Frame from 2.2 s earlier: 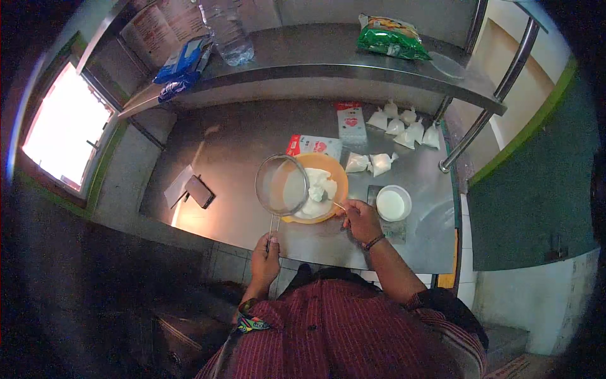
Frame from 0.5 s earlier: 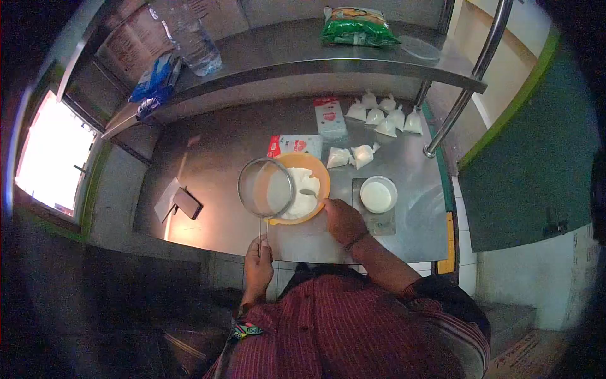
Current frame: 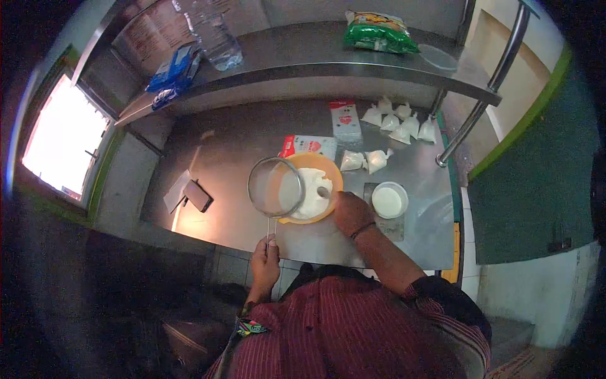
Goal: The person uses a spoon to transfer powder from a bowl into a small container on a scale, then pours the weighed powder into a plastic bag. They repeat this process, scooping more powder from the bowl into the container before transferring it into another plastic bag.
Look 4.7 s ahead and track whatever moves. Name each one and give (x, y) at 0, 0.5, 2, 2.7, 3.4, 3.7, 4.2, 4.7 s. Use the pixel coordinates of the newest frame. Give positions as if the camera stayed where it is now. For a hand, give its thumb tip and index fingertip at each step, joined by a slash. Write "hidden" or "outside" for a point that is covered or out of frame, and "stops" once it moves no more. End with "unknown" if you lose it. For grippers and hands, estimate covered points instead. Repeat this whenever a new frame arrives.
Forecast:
metal mesh sieve with wire handle: (276, 188) (272, 188) (390, 188) stops
metal spoon: (329, 194) (321, 196) (406, 203) (398, 207) (396, 210) (405, 205) (409, 201) (412, 200)
left hand: (273, 240)/(275, 235) (272, 242)/(274, 237) (356, 226)/(360, 228) (354, 224)/(356, 225) stops
right hand: (338, 198)/(338, 194) (331, 202)/(332, 201) (420, 218)/(418, 213) (412, 226)/(411, 217) (408, 229)/(408, 221) (418, 224)/(417, 214) (423, 218)/(421, 213) (423, 219)/(424, 212)

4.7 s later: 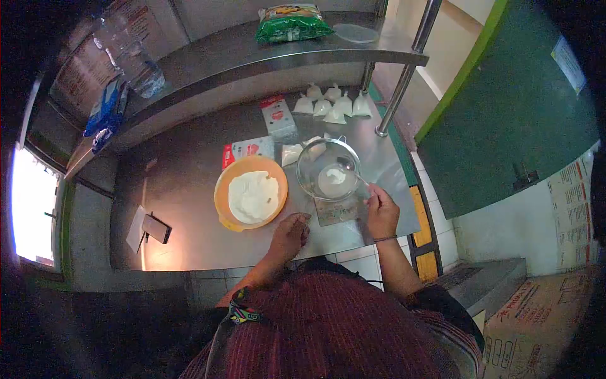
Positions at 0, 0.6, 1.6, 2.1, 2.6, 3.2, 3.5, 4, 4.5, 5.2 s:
metal spoon: (357, 175) (346, 188) (353, 182) (357, 183) (347, 189) (352, 185) (358, 174) (355, 176) (350, 189) (344, 189)
left hand: (303, 215)/(310, 218) (304, 217)/(310, 218) (308, 217)/(314, 219) (309, 216)/(313, 218) (310, 215)/(313, 215) (307, 216)/(313, 218) (303, 220)/(305, 219) (303, 221)/(307, 218) (311, 223)/(313, 216) (308, 228)/(309, 218)
right hand: (373, 190)/(372, 184) (362, 205)/(360, 196) (369, 197)/(366, 187) (371, 202)/(370, 191) (362, 208)/(358, 200) (368, 202)/(366, 192) (380, 188)/(377, 181) (376, 181)/(375, 178) (369, 196)/(364, 191) (364, 195)/(360, 190)

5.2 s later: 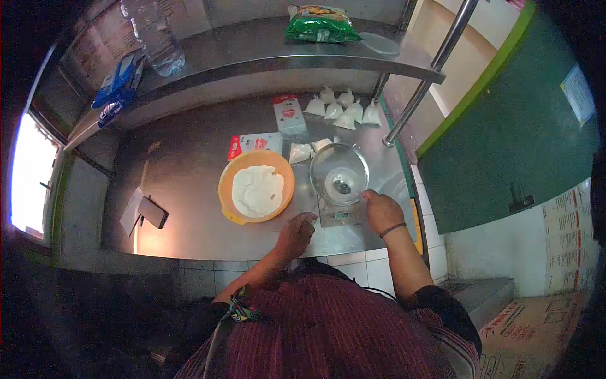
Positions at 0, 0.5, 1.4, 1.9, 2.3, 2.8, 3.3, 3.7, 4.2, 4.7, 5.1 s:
metal mesh sieve with wire handle: (339, 174) (340, 172) (343, 169) (342, 169) (341, 171) (343, 172) (340, 175) (337, 174) (339, 174) (323, 170) (245, 178)
metal spoon: (351, 192) (355, 186) (358, 186) (363, 187) (361, 186) (360, 191) (352, 194) (359, 187) (360, 187) (377, 176) (323, 176)
left hand: (312, 227)/(313, 218) (314, 223)/(315, 215) (315, 217)/(319, 212) (314, 215)/(318, 213) (311, 215)/(317, 217) (316, 219)/(319, 218) (312, 222)/(316, 222) (309, 224)/(314, 223) (311, 226)/(312, 222) (294, 226)/(293, 223) (225, 235)/(224, 224)
right hand: (370, 201)/(366, 195) (366, 198)/(365, 193) (377, 204)/(374, 188) (378, 205)/(377, 191) (377, 203)/(377, 195) (375, 201)/(372, 195) (370, 203)/(367, 196) (375, 208)/(373, 193) (376, 207)/(374, 194) (387, 198)/(384, 190) (347, 191)/(344, 183)

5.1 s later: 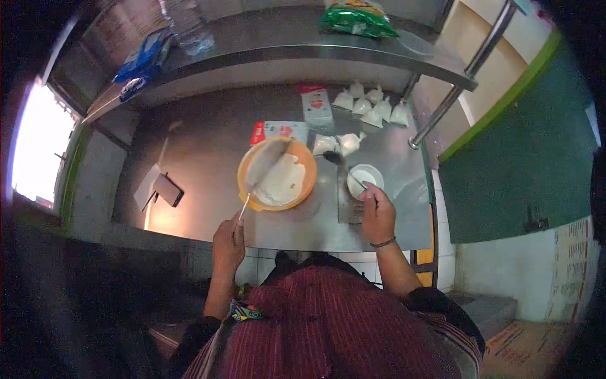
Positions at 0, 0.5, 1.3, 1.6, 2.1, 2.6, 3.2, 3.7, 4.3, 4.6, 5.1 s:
metal mesh sieve with wire handle: (267, 165) (254, 163) (267, 151) (338, 158) (361, 166) stops
metal spoon: (347, 171) (290, 186) (325, 173) (374, 176) (382, 186) (381, 184) (383, 188) (383, 180) (382, 186) (383, 186) (389, 182)
left hand: (240, 220)/(240, 209) (236, 220)/(237, 209) (249, 206)/(257, 201) (303, 199)/(312, 202) (327, 202)/(334, 205) (328, 202)/(335, 207) (331, 207)/(334, 209) stops
right hand: (370, 189)/(368, 181) (302, 188)/(304, 186) (346, 181)/(339, 177) (394, 193)/(389, 185) (394, 212)/(395, 194) (391, 208)/(392, 192) (397, 197)/(394, 197) (396, 200)/(394, 188) (395, 208)/(392, 195) (395, 207)/(393, 194) (404, 201)/(405, 192)

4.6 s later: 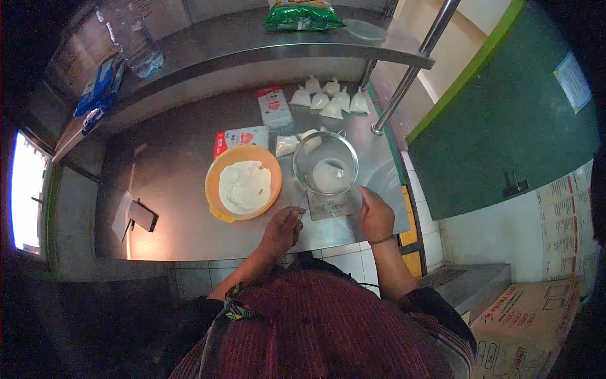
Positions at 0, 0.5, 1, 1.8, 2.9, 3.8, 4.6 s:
metal mesh sieve with wire handle: (325, 163) (326, 163) (241, 162) (234, 173) (237, 179) (241, 183) (240, 186)
metal spoon: (348, 177) (354, 173) (316, 171) (262, 189) (287, 187) (254, 203) (254, 203)
left hand: (296, 211)/(304, 215) (296, 209)/(304, 213) (222, 224)/(228, 218) (201, 227)/(203, 217) (202, 229)/(208, 223) (208, 223)/(205, 214) (305, 230)/(302, 220)
right hand: (365, 197)/(360, 184) (373, 189)/(373, 180) (336, 189)/(333, 181) (263, 199)/(258, 187) (285, 214)/(282, 204) (258, 233)/(263, 218) (335, 217)/(338, 214)

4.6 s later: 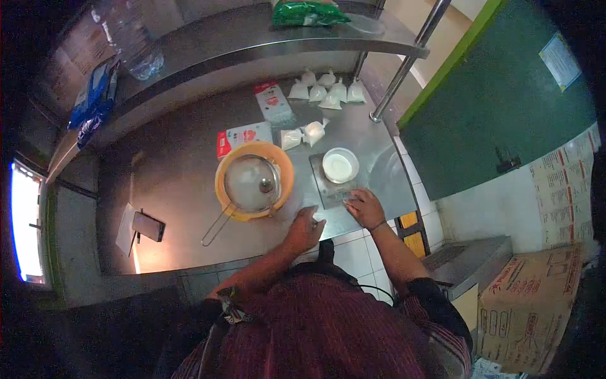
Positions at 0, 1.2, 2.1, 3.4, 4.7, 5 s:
left hand: (321, 219)/(317, 210) (313, 259)/(308, 257) (309, 290)/(303, 287) (305, 297)/(298, 293) unknown
right hand: (347, 204)/(350, 201) (372, 139)/(374, 139) (288, 120)/(284, 116) (280, 110)/(272, 105) (280, 112)/(280, 109) (277, 115)/(278, 111)

